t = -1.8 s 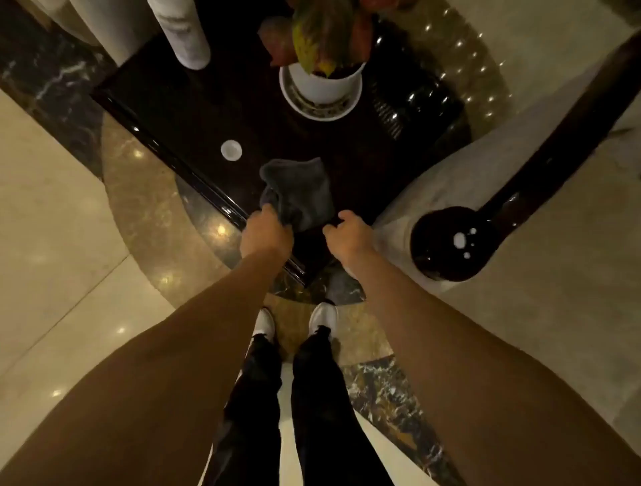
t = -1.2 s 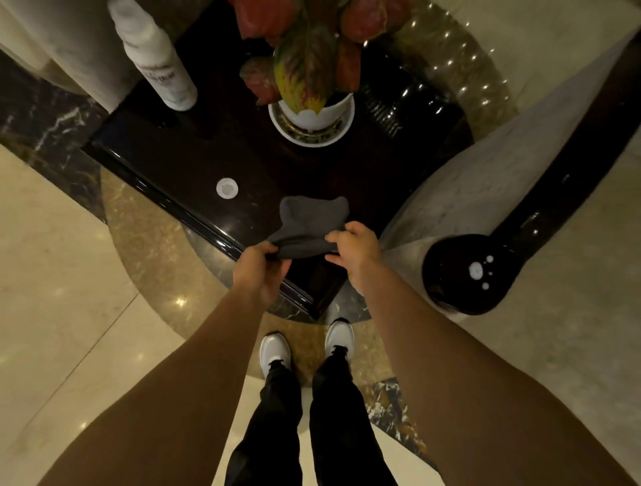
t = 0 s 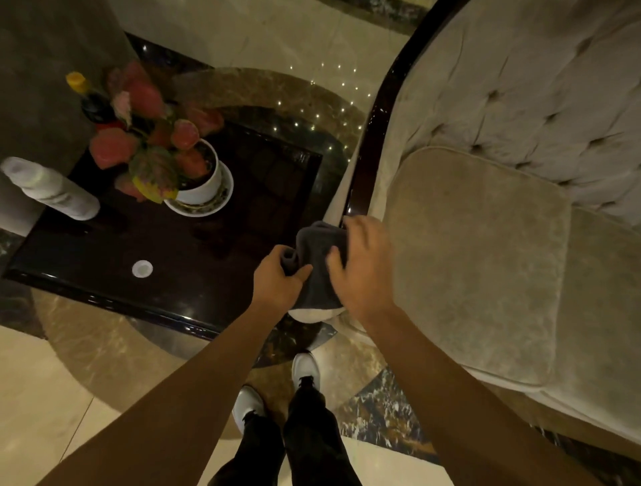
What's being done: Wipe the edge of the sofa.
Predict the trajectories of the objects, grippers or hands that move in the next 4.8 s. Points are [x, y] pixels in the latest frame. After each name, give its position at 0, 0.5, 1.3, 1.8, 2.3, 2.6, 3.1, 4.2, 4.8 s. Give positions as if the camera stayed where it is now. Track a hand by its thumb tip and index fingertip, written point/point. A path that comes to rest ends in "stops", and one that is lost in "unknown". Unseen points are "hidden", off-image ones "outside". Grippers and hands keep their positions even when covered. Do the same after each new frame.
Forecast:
dark gray rag: [319, 265] [336, 229] [346, 217] [351, 193] [362, 166] [386, 76] [384, 75] [396, 48] outside
left hand: [309, 265]/[298, 255] [283, 253]/[298, 256] [291, 248]/[298, 249] [340, 249]/[325, 252] [364, 224]/[344, 210] [381, 172]/[357, 136] [401, 114]/[375, 92] [406, 100]/[378, 94] [405, 100]/[377, 96]
right hand: [333, 248]/[347, 220] [328, 247]/[330, 209] [329, 239]/[324, 208] [337, 213]/[328, 191] [345, 216]/[322, 207] [385, 85]/[376, 82] [392, 93]/[378, 73] [388, 65]/[376, 52] [431, 2]/outside

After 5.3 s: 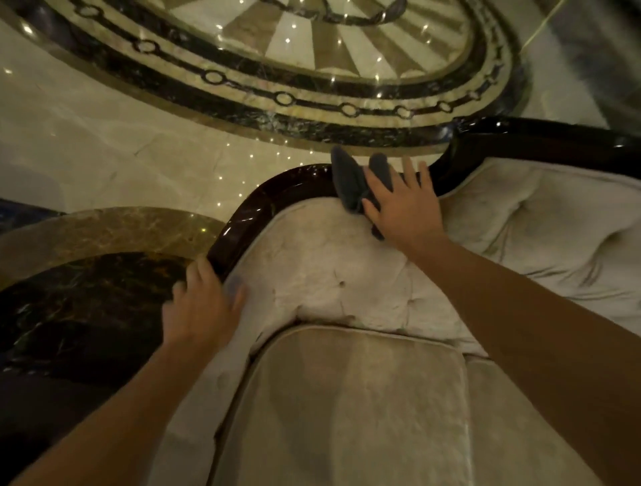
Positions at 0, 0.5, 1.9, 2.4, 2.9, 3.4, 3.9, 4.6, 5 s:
dark gray rag: [361, 185] [415, 168] outside outside outside outside outside outside outside
left hand: [243, 284]/[197, 258] [389, 193]/[361, 164] outside/[611, 143] outside outside outside outside outside outside
right hand: [364, 199]/[368, 167] [431, 188]/[420, 150] outside outside outside outside outside outside outside

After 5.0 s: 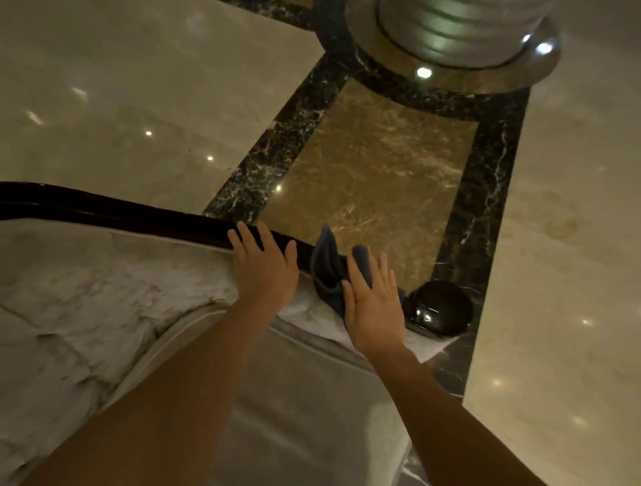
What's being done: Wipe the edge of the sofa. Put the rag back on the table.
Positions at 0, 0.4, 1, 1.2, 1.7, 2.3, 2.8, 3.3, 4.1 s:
dark gray rag: [339, 273] [412, 281] [434, 280] [446, 297] [381, 421] hidden hidden hidden hidden
left hand: [291, 242]/[258, 224] [375, 267]/[341, 243] [372, 269]/[338, 258] [372, 269]/[340, 251] [372, 392]/[388, 384] unknown
right hand: [349, 281]/[353, 257] [410, 278]/[409, 264] [449, 275]/[445, 261] [467, 284]/[457, 288] [386, 413]/[381, 366] unknown

